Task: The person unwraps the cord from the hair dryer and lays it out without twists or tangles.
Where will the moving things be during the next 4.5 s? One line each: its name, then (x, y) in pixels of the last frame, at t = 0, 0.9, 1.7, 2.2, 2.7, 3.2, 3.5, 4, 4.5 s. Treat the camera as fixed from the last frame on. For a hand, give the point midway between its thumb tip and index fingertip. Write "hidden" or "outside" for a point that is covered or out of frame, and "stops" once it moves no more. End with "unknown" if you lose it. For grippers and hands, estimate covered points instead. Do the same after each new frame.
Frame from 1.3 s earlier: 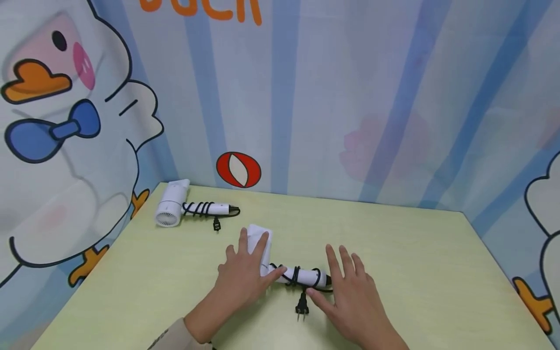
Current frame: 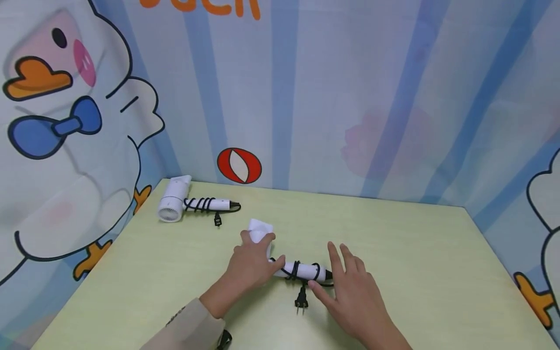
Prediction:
white hair dryer with black cord: (280, 267) (281, 264) (279, 261) (279, 261) (276, 258) (273, 255) (275, 258) stops
left hand: (279, 240) (274, 233) (271, 231) (268, 230) (265, 228) (262, 226) (264, 228) stops
right hand: (316, 255) (311, 265) (298, 285) (303, 290) (315, 288) (331, 275) (337, 269) (339, 259) (340, 255)

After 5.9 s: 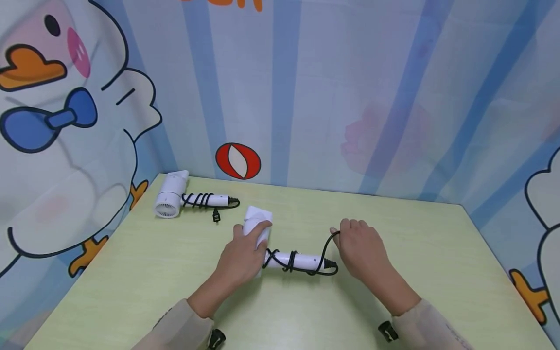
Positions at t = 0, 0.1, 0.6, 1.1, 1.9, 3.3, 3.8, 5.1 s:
white hair dryer with black cord: (277, 260) (277, 259) (277, 253) (276, 249) (276, 247) (275, 246) (274, 247) (275, 255)
left hand: (269, 227) (269, 226) (267, 221) (265, 218) stops
right hand: (335, 233) (335, 233) (335, 232) (334, 245) (333, 268) (338, 260) (338, 253) (337, 222)

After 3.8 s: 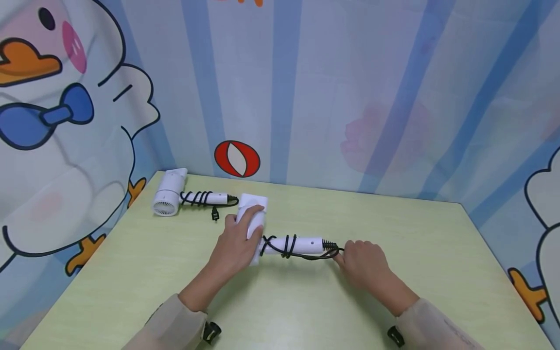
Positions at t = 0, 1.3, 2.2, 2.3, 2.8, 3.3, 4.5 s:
right hand: (337, 251) (336, 221) (339, 225) (339, 226) (335, 241) (332, 259) (341, 248)

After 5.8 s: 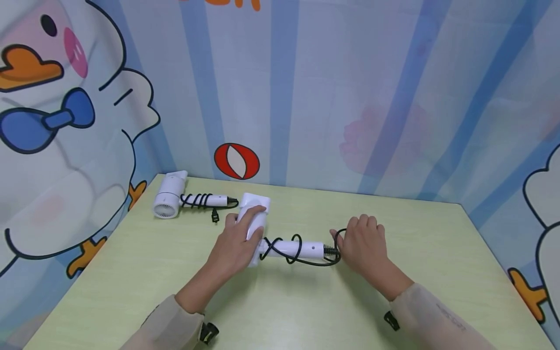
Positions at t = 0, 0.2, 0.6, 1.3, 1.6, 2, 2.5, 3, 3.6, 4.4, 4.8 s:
white hair dryer with black cord: (274, 249) (273, 249) (274, 252) (272, 254) (271, 254) (271, 253) (270, 251) (270, 249) (268, 246) (267, 242) (265, 238)
left hand: (264, 214) (264, 215) (264, 217) (263, 220) (262, 220) (263, 221) (261, 219) (260, 217) (259, 215) (256, 212) (253, 209)
right hand: (339, 231) (338, 227) (340, 217) (343, 208) (347, 209) (349, 210) (349, 217) (346, 234) (342, 246) (334, 260) (334, 269)

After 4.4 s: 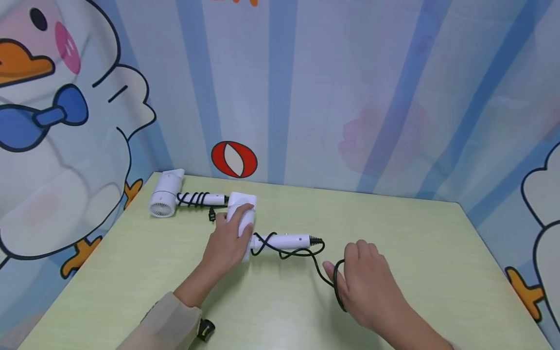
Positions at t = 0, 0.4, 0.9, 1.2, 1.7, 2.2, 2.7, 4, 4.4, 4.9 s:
right hand: (332, 260) (332, 269) (353, 268) (367, 267) (382, 262) (390, 256) (399, 254) (338, 247) (335, 246) (328, 248)

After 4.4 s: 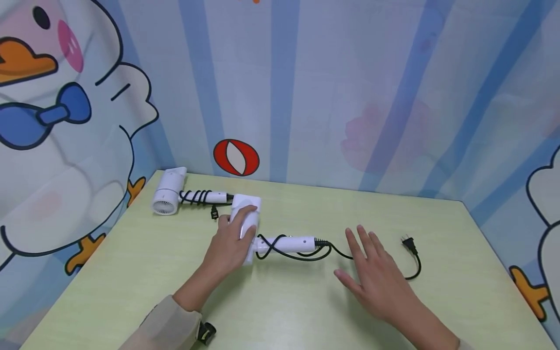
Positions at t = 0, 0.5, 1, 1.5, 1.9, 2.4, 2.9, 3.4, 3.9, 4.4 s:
right hand: (336, 244) (330, 246) (334, 251) (332, 252) (333, 247) (335, 233) (331, 222) (331, 219) (334, 220) (333, 227)

